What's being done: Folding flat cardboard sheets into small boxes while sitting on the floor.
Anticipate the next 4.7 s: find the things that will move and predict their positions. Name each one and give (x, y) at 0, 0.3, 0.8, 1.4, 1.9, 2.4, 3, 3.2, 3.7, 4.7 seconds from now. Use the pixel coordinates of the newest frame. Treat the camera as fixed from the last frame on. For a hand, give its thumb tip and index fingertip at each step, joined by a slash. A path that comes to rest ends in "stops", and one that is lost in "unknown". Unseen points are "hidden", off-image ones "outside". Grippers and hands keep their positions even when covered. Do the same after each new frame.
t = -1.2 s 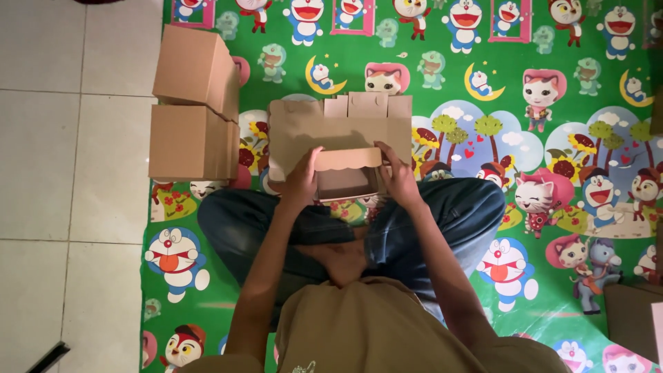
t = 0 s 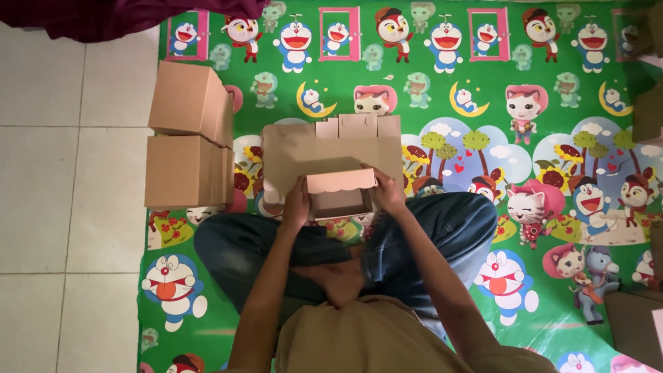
left hand: (306, 189)/(308, 174) (306, 186)/(309, 174) (295, 184)/(299, 166) (330, 207)/(328, 198) (327, 215)/(315, 193) (325, 217)/(313, 193) (328, 221)/(313, 193) (324, 209)/(309, 185) (330, 208)/(318, 195) (317, 176)/(312, 181)
right hand: (374, 182)/(366, 164) (371, 192)/(366, 170) (384, 171)/(375, 159) (360, 194)/(361, 175) (367, 201)/(370, 186) (366, 204)/(368, 188) (368, 200)/(368, 191) (367, 195)/(370, 183) (367, 192)/(369, 193) (368, 183)/(371, 185)

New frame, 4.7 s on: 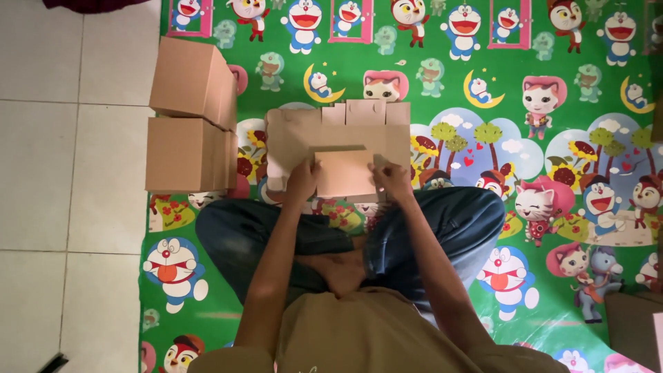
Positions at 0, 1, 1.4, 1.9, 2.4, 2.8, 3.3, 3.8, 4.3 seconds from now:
small folded cardboard box: (345, 173) (351, 181) (473, 110) (481, 110) (479, 103) (479, 103) (474, 110) (473, 116) (473, 116)
left hand: (321, 163)/(315, 167) (330, 185)/(322, 184) (311, 186)/(322, 189) (312, 191)/(318, 191) (311, 192)/(317, 191) (313, 191)/(318, 189) (315, 188)/(320, 187) (298, 183)/(294, 177) (288, 181)/(266, 164)
right hand: (374, 172)/(376, 173) (376, 184)/(381, 186) (480, 130)/(466, 140) (481, 122)/(479, 135) (454, 128)/(469, 100) (452, 128)/(471, 102) (448, 134)/(466, 107) (438, 141)/(462, 119) (390, 180)/(412, 158)

